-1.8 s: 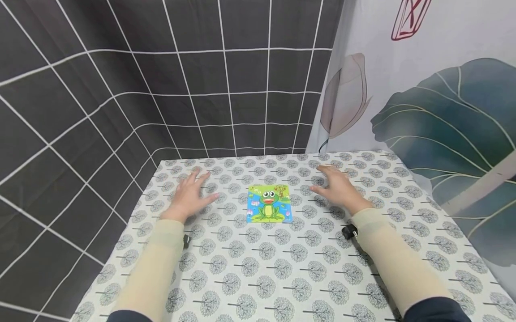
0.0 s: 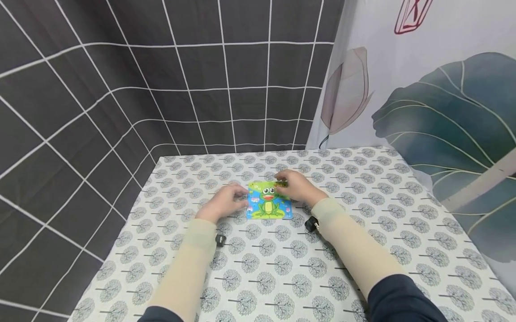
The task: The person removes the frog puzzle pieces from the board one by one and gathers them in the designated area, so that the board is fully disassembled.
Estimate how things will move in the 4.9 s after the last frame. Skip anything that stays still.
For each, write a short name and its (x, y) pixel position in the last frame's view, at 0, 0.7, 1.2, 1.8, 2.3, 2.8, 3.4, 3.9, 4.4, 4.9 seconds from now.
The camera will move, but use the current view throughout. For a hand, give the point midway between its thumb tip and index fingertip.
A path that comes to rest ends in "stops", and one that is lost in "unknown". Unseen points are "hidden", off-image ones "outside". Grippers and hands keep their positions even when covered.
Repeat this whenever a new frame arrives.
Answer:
right hand: (277, 183) (268, 189) (265, 189) (263, 189) (263, 190) (263, 190) (263, 189) (264, 187) stops

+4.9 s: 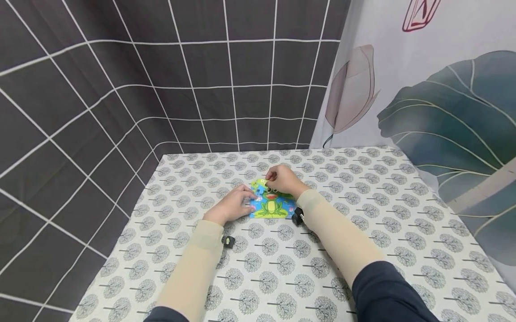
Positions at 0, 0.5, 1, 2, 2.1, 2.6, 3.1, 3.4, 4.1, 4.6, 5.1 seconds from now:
green and blue corner puzzle piece: (260, 185) (271, 184) (282, 182) (298, 183) (299, 183) (301, 186) (302, 187) (302, 188) (303, 188) (303, 188) hidden
right hand: (270, 184) (279, 181) (291, 180) (307, 181) (308, 182) (309, 184) (309, 185) (310, 184) (309, 181) (301, 181) (289, 183)

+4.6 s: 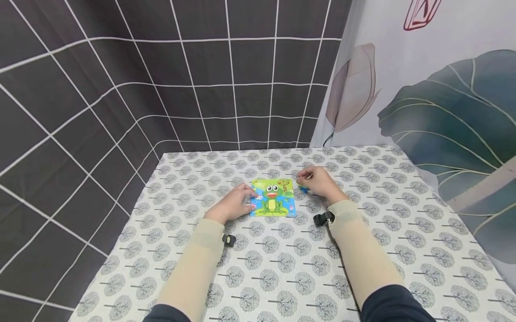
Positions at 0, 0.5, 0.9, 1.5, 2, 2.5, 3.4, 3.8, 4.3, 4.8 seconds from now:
right hand: (301, 179) (289, 182) (281, 184) (277, 186) (278, 188) (278, 188) (279, 186) stops

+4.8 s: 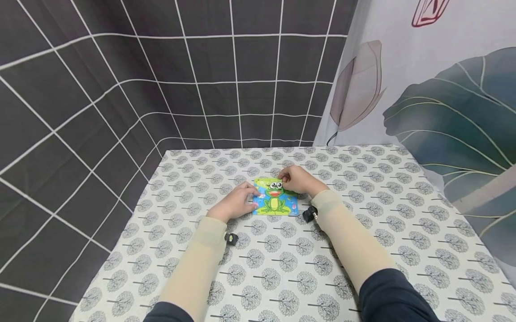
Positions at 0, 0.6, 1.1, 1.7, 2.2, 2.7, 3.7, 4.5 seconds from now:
puzzle piece with frog eyes: (277, 184) (280, 184) (284, 182) (293, 178) (304, 178) (314, 179) (325, 184) (325, 184)
right hand: (285, 183) (289, 182) (292, 182) (303, 177) (314, 177) (323, 178) (335, 183) (336, 184)

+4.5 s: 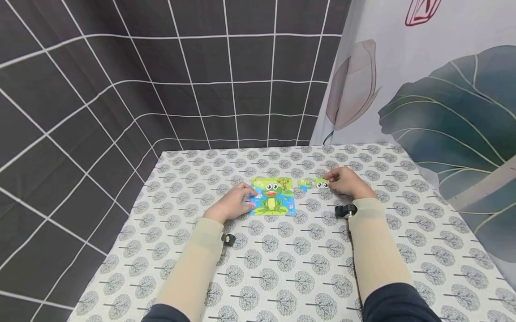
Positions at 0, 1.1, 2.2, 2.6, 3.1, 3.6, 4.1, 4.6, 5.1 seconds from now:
left hand: (260, 202) (261, 201) (283, 202) stops
right hand: (332, 183) (320, 179) (291, 184) stops

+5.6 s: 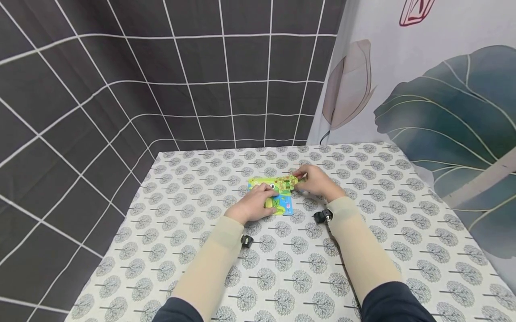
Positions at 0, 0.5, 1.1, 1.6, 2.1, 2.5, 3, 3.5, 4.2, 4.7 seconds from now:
green corner puzzle piece with tree: (291, 181) (304, 179) (321, 178) (331, 181) (335, 183) stops
right hand: (297, 182) (311, 179) (328, 178) (338, 181) (342, 183) (343, 184) (343, 184) (344, 184) (337, 176) (316, 172)

